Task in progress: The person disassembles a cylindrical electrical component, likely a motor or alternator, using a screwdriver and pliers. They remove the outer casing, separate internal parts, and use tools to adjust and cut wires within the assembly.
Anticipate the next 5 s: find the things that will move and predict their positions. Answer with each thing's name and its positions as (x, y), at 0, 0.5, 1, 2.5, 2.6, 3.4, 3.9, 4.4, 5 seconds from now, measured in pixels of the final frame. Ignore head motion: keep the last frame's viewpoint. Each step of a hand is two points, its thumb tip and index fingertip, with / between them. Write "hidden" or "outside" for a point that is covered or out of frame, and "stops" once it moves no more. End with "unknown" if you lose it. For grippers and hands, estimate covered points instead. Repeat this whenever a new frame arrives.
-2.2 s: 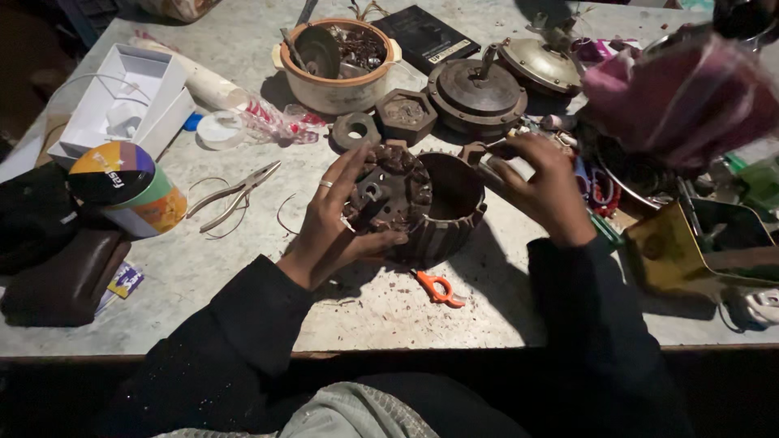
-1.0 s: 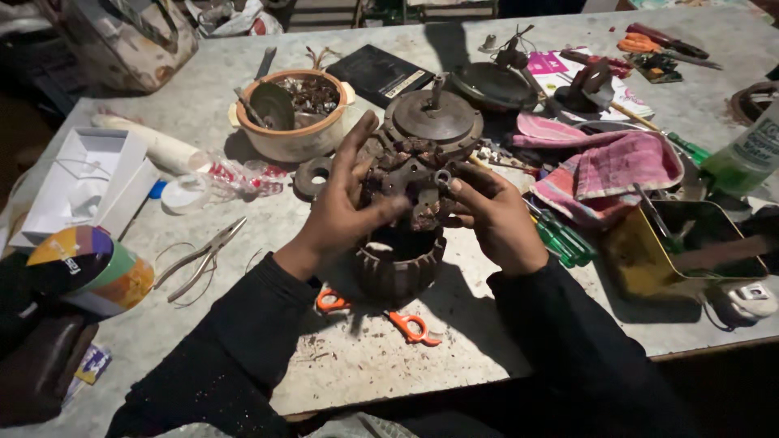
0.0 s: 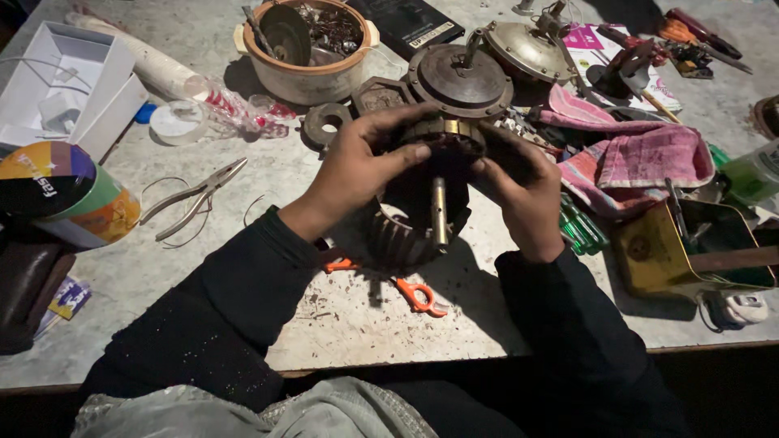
motor stator with copper coils and shaft: (441, 144) (435, 124) (414, 164) (418, 202) (422, 198) (419, 187) (421, 189) stops
left hand: (425, 156)/(435, 111) (416, 138)/(430, 92) (405, 195)/(429, 157) (397, 241)/(434, 152) (400, 237)/(436, 152) (406, 217)/(420, 141) (420, 222)/(419, 142) (413, 187)/(419, 122) (389, 203)/(398, 192)
right hand: (479, 163)/(488, 127) (466, 166)/(486, 114) (591, 162)/(590, 143) (575, 210)/(577, 202) (578, 212)/(580, 204) (452, 229)/(446, 161) (459, 221)/(456, 165) (472, 209)/(463, 173) (484, 196)/(486, 179)

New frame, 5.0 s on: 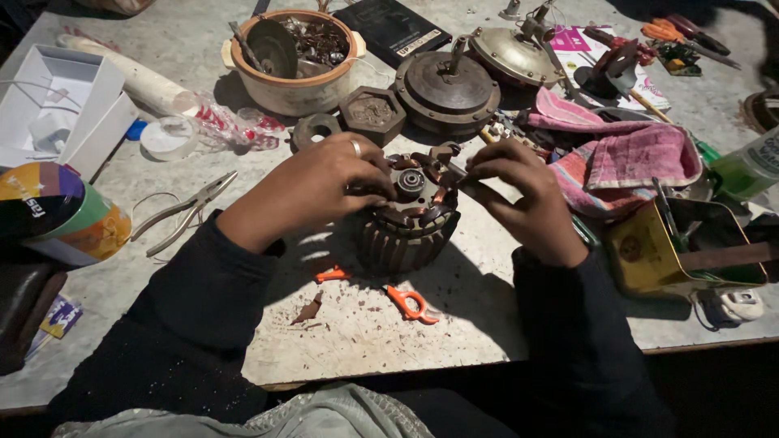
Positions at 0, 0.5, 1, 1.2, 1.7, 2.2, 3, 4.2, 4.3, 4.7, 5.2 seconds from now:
motor stator with copper coils and shaft: (411, 191) (415, 191) (414, 192) (416, 190) (407, 197) (405, 196) (411, 213) (426, 211) stops
long screwdriver with yellow shaft and green handle: (521, 179) (521, 179) (521, 179) (521, 179) (521, 179) (521, 179) (521, 179) (521, 179) (521, 179) (534, 188) (533, 190)
left hand: (376, 204)/(385, 193) (357, 168)/(367, 144) (380, 216)/(395, 201) (381, 208)/(393, 197) (374, 192)/(379, 138) (379, 236)/(400, 153) (416, 264)/(401, 133) (437, 268)/(421, 151) (443, 263)/(419, 150) (441, 272)/(421, 149) (444, 258)/(431, 162)
right hand: (472, 194)/(472, 177) (476, 202)/(476, 180) (471, 200)/(468, 176) (469, 205)/(465, 171) (449, 235)/(452, 151) (441, 234)/(444, 156) (453, 250)/(432, 172) (542, 213)/(556, 191) (554, 205)/(566, 191) (579, 209)/(589, 203) (575, 206)/(595, 198)

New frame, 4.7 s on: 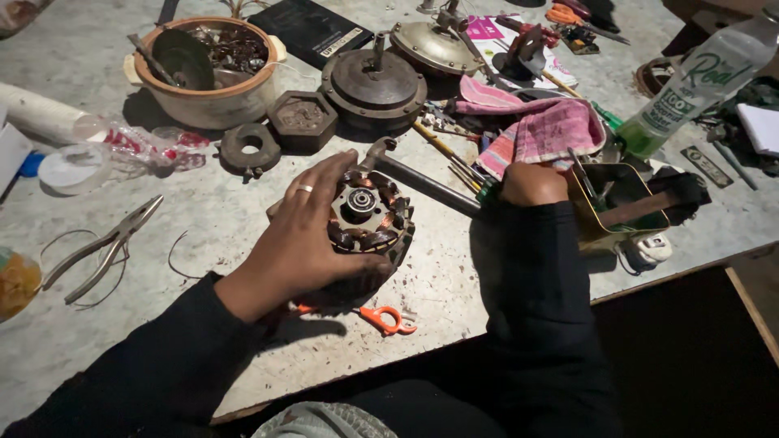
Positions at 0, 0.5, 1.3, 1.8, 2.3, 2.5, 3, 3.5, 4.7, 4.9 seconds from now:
long screwdriver with yellow shaft and green handle: (464, 174) (462, 177) (648, 167) (500, 267) (477, 284) (478, 286) (492, 289) (455, 283) (471, 283) (474, 283)
left hand: (386, 269)/(349, 150) (387, 256)/(362, 161) (354, 280)/(346, 151) (390, 261)/(332, 151) (383, 257)/(339, 133) (380, 257)/(363, 142) (376, 267)/(383, 159) (390, 243)/(368, 144) (380, 252)/(368, 147) (381, 257)/(380, 140)
right hand: (506, 189)/(513, 182) (502, 186)/(518, 177) (675, 291)/(726, 242) (547, 364)/(559, 321) (556, 401)/(547, 339) (566, 402)/(564, 342) (650, 398)/(603, 332) (498, 366)/(500, 328) (554, 375)/(537, 315) (573, 381)/(549, 324)

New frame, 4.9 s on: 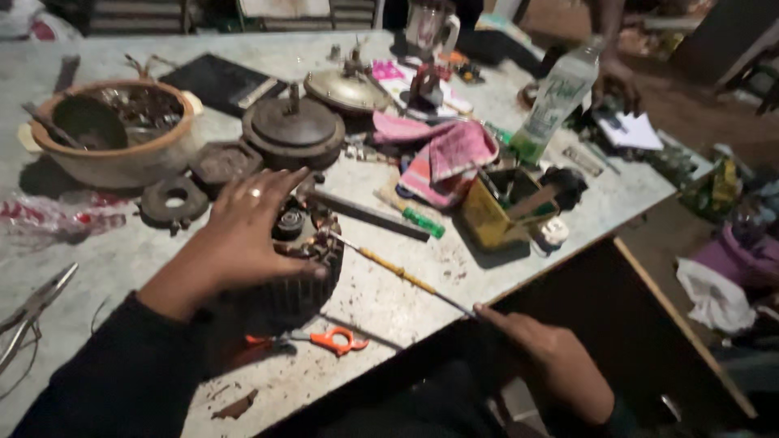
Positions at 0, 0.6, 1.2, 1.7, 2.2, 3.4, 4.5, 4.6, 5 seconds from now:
motor stator with copper coils and shaft: (301, 234) (303, 232) (305, 227) (301, 232) (299, 230) (298, 222) (301, 204) (299, 201) (300, 213)
ribbed cylindrical motor housing: (296, 290) (296, 290) (296, 290) (296, 290) (296, 290) (296, 290) (297, 256) (295, 255) (296, 262)
long screwdriver with yellow shaft and green handle: (405, 276) (393, 296) (382, 316) (419, 280) (423, 267) (364, 285) (395, 286) (399, 283) (389, 299)
left hand: (322, 275)/(304, 165) (323, 267)/(321, 196) (330, 263)/(315, 174) (328, 264)/(315, 173) (325, 268)/(313, 173) (327, 252)/(305, 164) (323, 225)/(295, 168) (322, 224)/(299, 173) (318, 240)/(307, 179)
right hand: (512, 355)/(482, 308) (440, 367)/(442, 341) (429, 384)/(410, 382) (478, 342)/(479, 313) (528, 334)/(503, 287) (391, 377)/(389, 355) (441, 380)/(433, 368) (446, 381)/(439, 362) (450, 384)/(444, 344)

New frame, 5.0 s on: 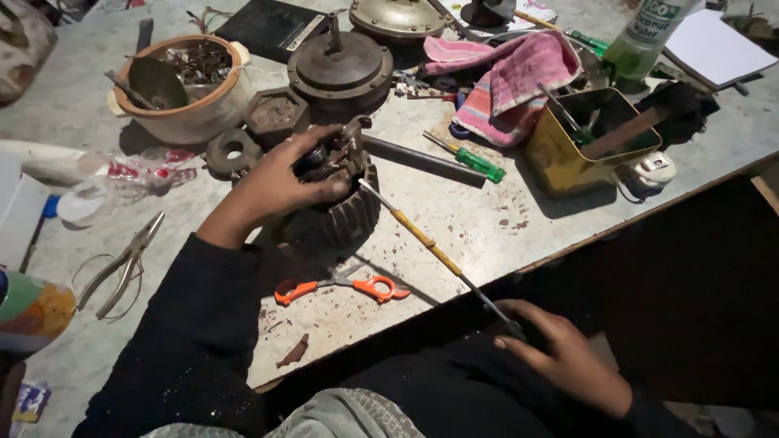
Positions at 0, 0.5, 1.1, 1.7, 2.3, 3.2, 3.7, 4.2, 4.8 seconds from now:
motor stator with copper coils and shaft: (329, 162) (329, 162) (333, 164) (338, 161) (338, 155) (349, 158) (346, 154) (339, 149) (361, 154)
ribbed cylindrical motor housing: (335, 213) (339, 212) (329, 212) (331, 216) (326, 212) (323, 217) (321, 213) (307, 216) (270, 233)
long screwdriver with yellow shaft and green handle: (437, 252) (435, 244) (455, 248) (434, 252) (444, 241) (443, 230) (419, 246) (422, 239) (460, 229)
left hand: (346, 190)/(337, 125) (347, 183)/(337, 128) (330, 192)/(338, 130) (331, 184)/(327, 122) (337, 188)/(326, 129) (331, 198)/(327, 130) (342, 190)/(314, 125) (347, 199)/(307, 120) (367, 204)/(313, 103)
right hand: (500, 345)/(498, 302) (496, 334)/(487, 289) (523, 343)/(516, 289) (503, 341)/(494, 291) (549, 342)/(519, 268) (579, 356)/(509, 256) (447, 329)/(446, 281) (453, 321)/(459, 277) (491, 314)/(496, 297)

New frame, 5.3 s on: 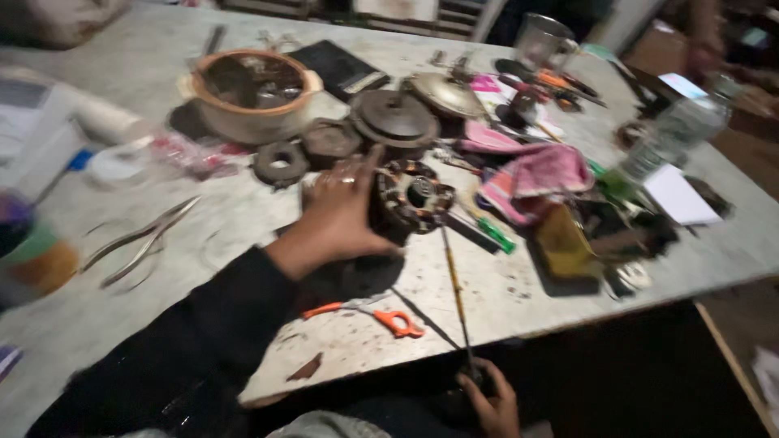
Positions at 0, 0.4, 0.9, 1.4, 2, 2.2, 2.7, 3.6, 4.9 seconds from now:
motor stator with copper coils and shaft: (414, 197) (393, 199) (384, 167) (438, 199) (473, 225) (473, 226) (480, 263) (483, 257) (452, 216)
ribbed cylindrical motor housing: (359, 219) (372, 222) (355, 212) (273, 197) stops
long screwdriver with yellow shaft and green handle: (459, 298) (445, 302) (440, 284) (475, 303) (496, 316) (496, 314) (503, 281) (537, 313) (545, 319)
hexagonal iron weight: (330, 141) (330, 141) (330, 141) (330, 141) (334, 138) (340, 141) (367, 209) stops
thick metal ring: (280, 163) (280, 163) (280, 163) hidden hidden hidden (322, 187) (332, 185) (332, 185)
left hand: (401, 256)/(376, 139) (387, 250)/(367, 149) (350, 242)/(334, 149) (313, 207)/(273, 117) (356, 170)/(346, 147) (346, 166)/(348, 159) (373, 238)/(366, 229) (491, 285)/(466, 217) (449, 239)/(438, 241)
right hand: (462, 380)/(470, 363) (458, 383)/(463, 367) (454, 371)/(457, 350) (484, 390)/(490, 370) (489, 386)/(499, 371) (490, 386)/(497, 370) (502, 366)/(508, 351) (541, 394)/(548, 382) (554, 404)/(560, 388)

